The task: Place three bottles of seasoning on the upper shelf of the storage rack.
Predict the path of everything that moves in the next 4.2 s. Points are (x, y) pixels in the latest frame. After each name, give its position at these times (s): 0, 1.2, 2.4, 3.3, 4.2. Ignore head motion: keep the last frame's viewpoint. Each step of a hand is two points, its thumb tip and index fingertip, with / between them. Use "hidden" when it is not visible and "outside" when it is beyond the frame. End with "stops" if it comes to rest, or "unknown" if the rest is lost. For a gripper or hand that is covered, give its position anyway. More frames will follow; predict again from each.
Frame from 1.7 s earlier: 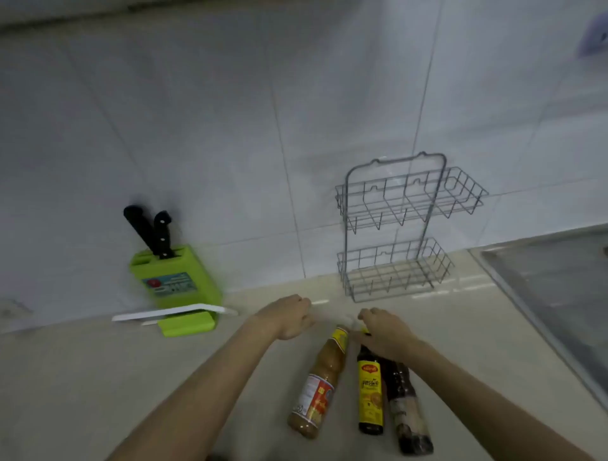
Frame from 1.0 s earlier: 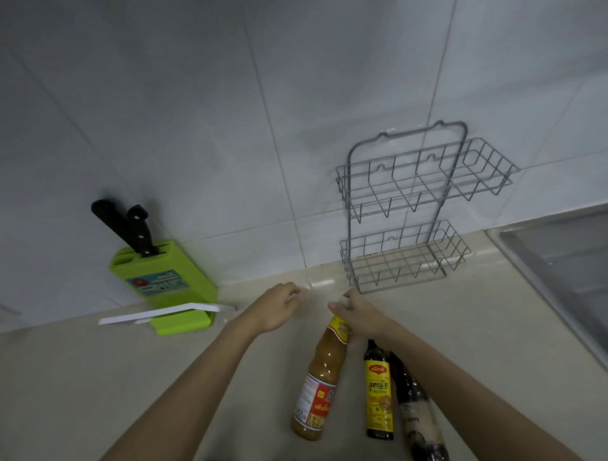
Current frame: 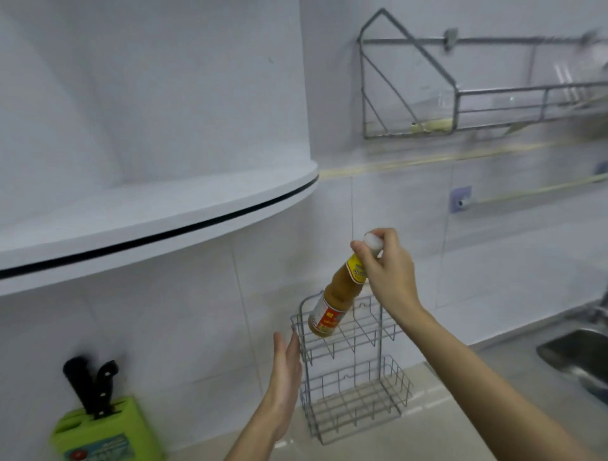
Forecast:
tall orange sauce bottle: (342, 290) (313, 311) (310, 302) stops
yellow-capped Maggi sauce bottle: outside outside outside outside (356, 312)
white-capped brown fish sauce bottle: outside outside outside outside (374, 295)
left hand: (279, 332)/(298, 331) (289, 326)/(301, 324) outside (342, 424)/(326, 426) (351, 286)/(346, 289)
right hand: (352, 242)/(366, 237) (301, 296)/(308, 296) outside (381, 414)/(383, 402) (364, 258)/(365, 248)

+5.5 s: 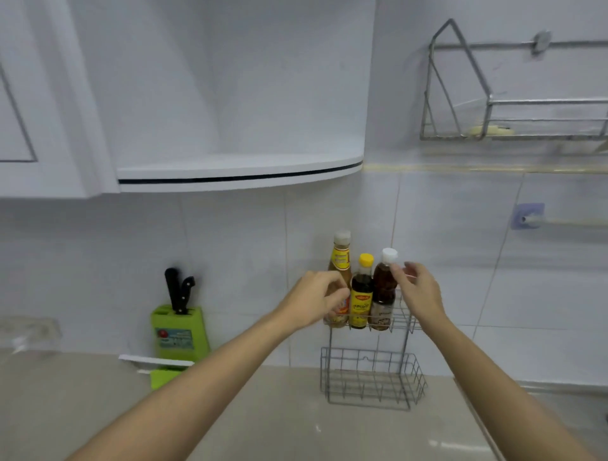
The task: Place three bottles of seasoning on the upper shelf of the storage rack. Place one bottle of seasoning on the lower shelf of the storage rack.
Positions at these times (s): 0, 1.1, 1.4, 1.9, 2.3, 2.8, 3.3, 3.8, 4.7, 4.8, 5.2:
gold-capped red ketchup bottle: hidden outside outside outside outside outside outside outside outside outside (319, 386)
left hand: (348, 289)/(346, 293) outside outside outside outside outside outside outside (144, 459)/(136, 450) (165, 435)/(163, 425) (252, 399)/(251, 400)
right hand: (394, 265)/(401, 264) outside outside outside outside outside outside outside/(116, 460) (113, 450)/(145, 425) (145, 418)/(174, 400) (352, 345)/(359, 369)

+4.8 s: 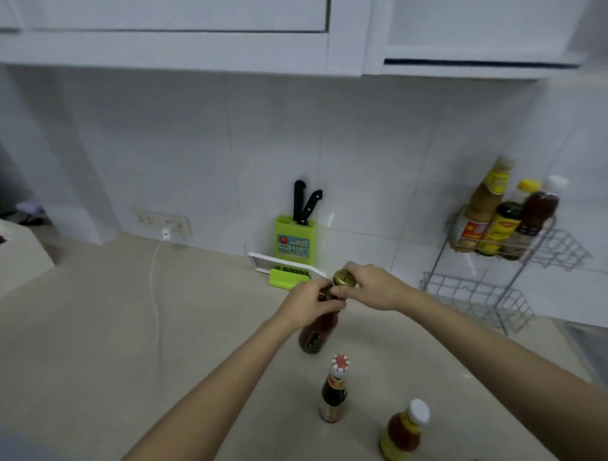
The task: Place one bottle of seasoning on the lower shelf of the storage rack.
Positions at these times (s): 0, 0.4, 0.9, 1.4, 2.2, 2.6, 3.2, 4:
gold-capped red ketchup bottle: (323, 319) (465, 295) (506, 287) (456, 272) (449, 282) stops
left hand: (344, 305)/(335, 299) (400, 294)/(397, 295) (437, 290)/(437, 293) (430, 307)/(425, 287) (441, 311)/(434, 286) (423, 307)/(419, 294) (315, 397)/(335, 379) (355, 395)/(346, 381)
right hand: (331, 290)/(345, 282) (512, 263)/(507, 286) (551, 276)/(541, 292) (457, 263)/(457, 258) (449, 276)/(454, 264) (467, 282)/(478, 276) (361, 339)/(361, 331) (348, 364)/(343, 351)

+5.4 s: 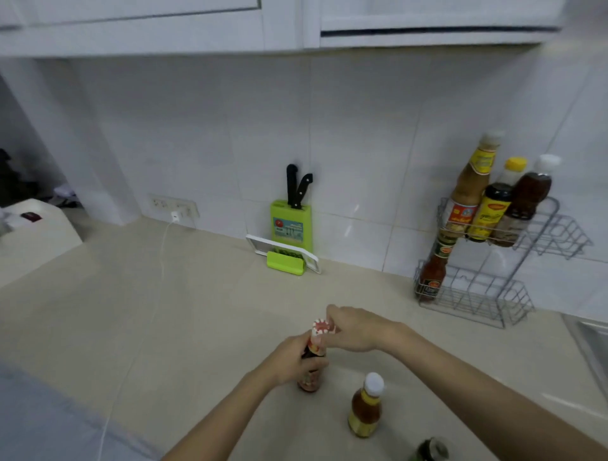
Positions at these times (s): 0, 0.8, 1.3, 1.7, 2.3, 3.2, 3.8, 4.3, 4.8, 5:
small dark sauce bottle with red-and-white cap: (314, 358) (487, 294) (488, 284) (464, 274) (459, 276) stops
small chili sauce bottle with yellow label: (367, 406) hidden hidden hidden hidden (367, 407) (369, 409) (371, 411) (369, 393) (397, 388)
left hand: (327, 361)/(324, 345) (401, 310)/(400, 287) (421, 304)/(410, 279) (432, 303)/(427, 271) (414, 295)/(416, 286) (377, 426)/(360, 401) (378, 424)/(370, 400) (382, 424)/(374, 400) (379, 400)/(379, 384) (401, 388)/(406, 379)
right hand: (315, 337)/(329, 328) (555, 289)/(544, 299) (530, 269)/(526, 275) (474, 251)/(471, 247) (475, 281)/(480, 280) (362, 378)/(374, 366) (371, 395)/(378, 388) (368, 381)/(380, 371) (380, 373)/(386, 360) (399, 345)/(395, 332)

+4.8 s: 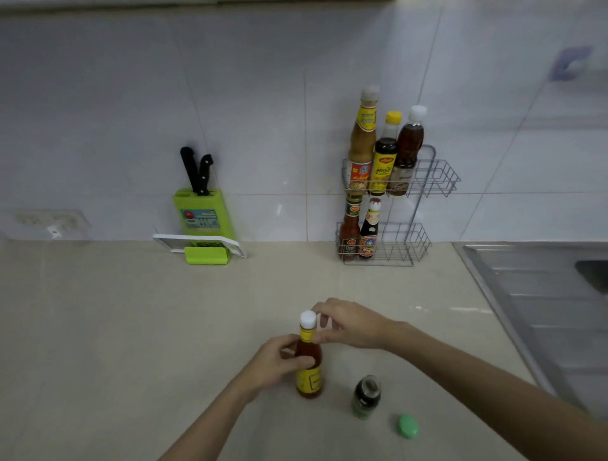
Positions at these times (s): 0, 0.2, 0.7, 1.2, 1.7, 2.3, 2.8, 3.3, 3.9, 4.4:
small chili sauce bottle with yellow label: (308, 357) (331, 344) (400, 254) (410, 224) (390, 231) stops
small dark bottle with green label: (367, 395) (367, 395) (367, 395) (367, 395) (367, 395) (367, 395) (367, 395) (370, 378) (386, 347) (385, 337)
green bottle cap: (408, 426) (408, 426) hidden hidden hidden hidden hidden (414, 368) (414, 304) (402, 294)
left hand: (316, 361)/(315, 346) (332, 344)/(337, 334) (331, 278)/(335, 282) (337, 240)/(336, 239) (348, 223)/(349, 225) (344, 251)/(346, 251) (343, 403)/(358, 376) (377, 394)/(375, 371) (394, 359)/(394, 341) (391, 346)/(391, 331)
right hand: (310, 337)/(316, 324) (323, 306)/(319, 295) (440, 227)/(450, 241) (433, 206)/(441, 211) (393, 207)/(398, 205) (406, 280)/(407, 279) (394, 415)/(401, 400) (404, 376)/(405, 357) (407, 317)/(409, 299) (391, 308)/(398, 292)

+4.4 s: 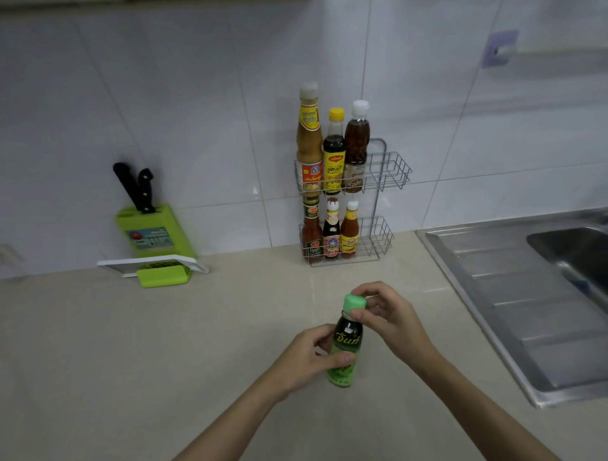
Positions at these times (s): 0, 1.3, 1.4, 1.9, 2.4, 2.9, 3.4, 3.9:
small dark bottle with green label: (347, 346) (351, 339) (341, 332) (355, 349) (356, 306) (399, 223) (370, 225) (366, 233)
green bottle cap: (354, 303) (360, 294) (348, 287) (366, 301) (370, 272) (424, 216) (376, 212) (369, 220)
left hand: (353, 355)/(353, 338) (359, 339)/(360, 335) (350, 333)/(353, 332) (360, 349)/(366, 347) (365, 310)/(363, 302) (301, 263)/(306, 261) (295, 233)/(296, 243) (300, 233)/(301, 237)
right hand: (349, 316)/(354, 298) (373, 295)/(372, 303) (378, 291)/(373, 289) (362, 296)/(374, 307) (364, 272)/(368, 280) (408, 213)/(417, 214) (372, 219)/(380, 210) (367, 232)/(378, 216)

